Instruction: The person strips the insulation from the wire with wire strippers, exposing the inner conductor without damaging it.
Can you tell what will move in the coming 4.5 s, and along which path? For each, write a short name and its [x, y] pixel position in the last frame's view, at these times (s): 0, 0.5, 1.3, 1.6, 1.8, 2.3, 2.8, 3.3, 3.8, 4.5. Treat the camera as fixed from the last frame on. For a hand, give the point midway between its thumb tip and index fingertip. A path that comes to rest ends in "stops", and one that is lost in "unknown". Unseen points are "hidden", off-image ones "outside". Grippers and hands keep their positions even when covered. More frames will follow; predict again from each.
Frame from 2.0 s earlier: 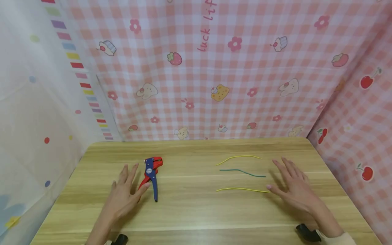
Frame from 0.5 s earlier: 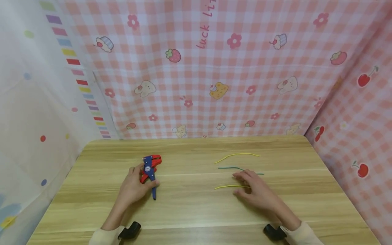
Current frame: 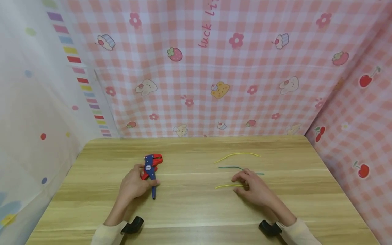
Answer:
red and blue wire stripper: [149, 171] [150, 171] [149, 173] [151, 174] [154, 173] [159, 173] [165, 177] [170, 176] [173, 176] [181, 176]
yellow wire: [240, 186] [239, 185] [239, 185] [239, 185] [239, 183] [240, 180] [239, 178] [239, 177] [238, 176] [235, 174]
left hand: [153, 170] [152, 171] [152, 178] [155, 178] [158, 176] [165, 174] [171, 175] [177, 174] [180, 173] [190, 178]
right hand: [230, 183] [231, 184] [232, 183] [232, 182] [232, 181] [231, 177] [232, 175] [232, 174] [231, 174] [228, 171]

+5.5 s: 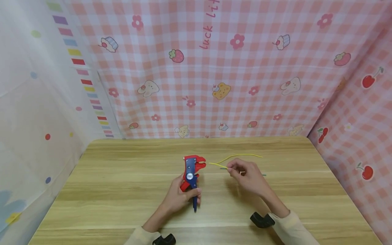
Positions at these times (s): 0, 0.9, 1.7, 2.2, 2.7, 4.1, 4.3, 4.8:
yellow wire: [232, 169] [227, 167] stops
left hand: [199, 182] [201, 183] [201, 185] [201, 185] [201, 185] [200, 191] stops

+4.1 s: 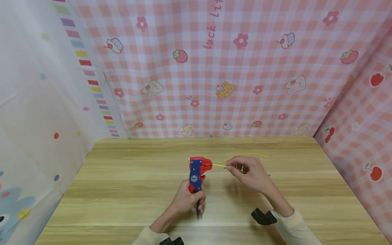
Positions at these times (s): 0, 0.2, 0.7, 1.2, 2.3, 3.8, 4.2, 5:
red and blue wire stripper: [195, 180] [195, 180] [194, 179] [195, 179] [188, 175] stops
yellow wire: [230, 167] [229, 167] [230, 167] [231, 168] [238, 163] [247, 177] [249, 182] [247, 186]
left hand: [204, 190] [203, 190] [202, 189] [203, 188] [198, 184] stops
right hand: [224, 166] [224, 166] [224, 166] [225, 166] [231, 162] [241, 175] [241, 180] [240, 179]

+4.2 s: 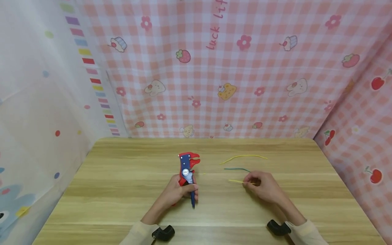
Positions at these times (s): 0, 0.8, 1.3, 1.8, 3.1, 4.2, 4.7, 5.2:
red and blue wire stripper: [186, 174] [186, 174] [186, 174] [186, 174] [188, 176] [190, 177] [193, 178] [195, 180]
green wire: [246, 170] [246, 170] [246, 170] [246, 170] [243, 172] [239, 165] [235, 167] [233, 167]
left hand: [196, 182] [196, 182] [196, 182] [196, 182] [198, 181] [201, 183] [203, 187] [205, 189]
right hand: [241, 181] [241, 180] [241, 170] [239, 167] [240, 169] [233, 163] [230, 164] [228, 166]

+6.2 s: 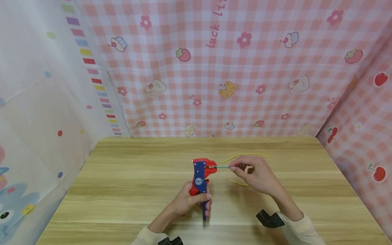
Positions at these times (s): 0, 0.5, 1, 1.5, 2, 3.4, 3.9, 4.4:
red and blue wire stripper: [199, 182] [199, 183] [199, 184] [201, 184] [201, 184] [195, 179] [192, 177] [190, 177]
green wire: [232, 167] [233, 168] [233, 168] [235, 168] [236, 169] [237, 167] [239, 165] [240, 165]
left hand: [209, 193] [208, 194] [210, 195] [211, 194] [212, 195] [207, 186] [204, 184] [202, 183]

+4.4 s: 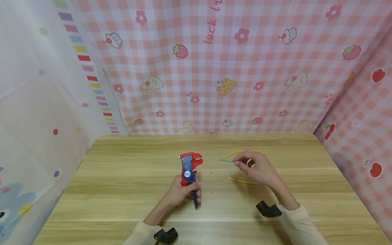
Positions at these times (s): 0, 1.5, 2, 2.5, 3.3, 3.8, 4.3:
green wire: [238, 163] [248, 176] stops
right hand: [232, 161] [241, 173] [241, 175] [241, 173] [238, 157] [236, 152] [233, 152]

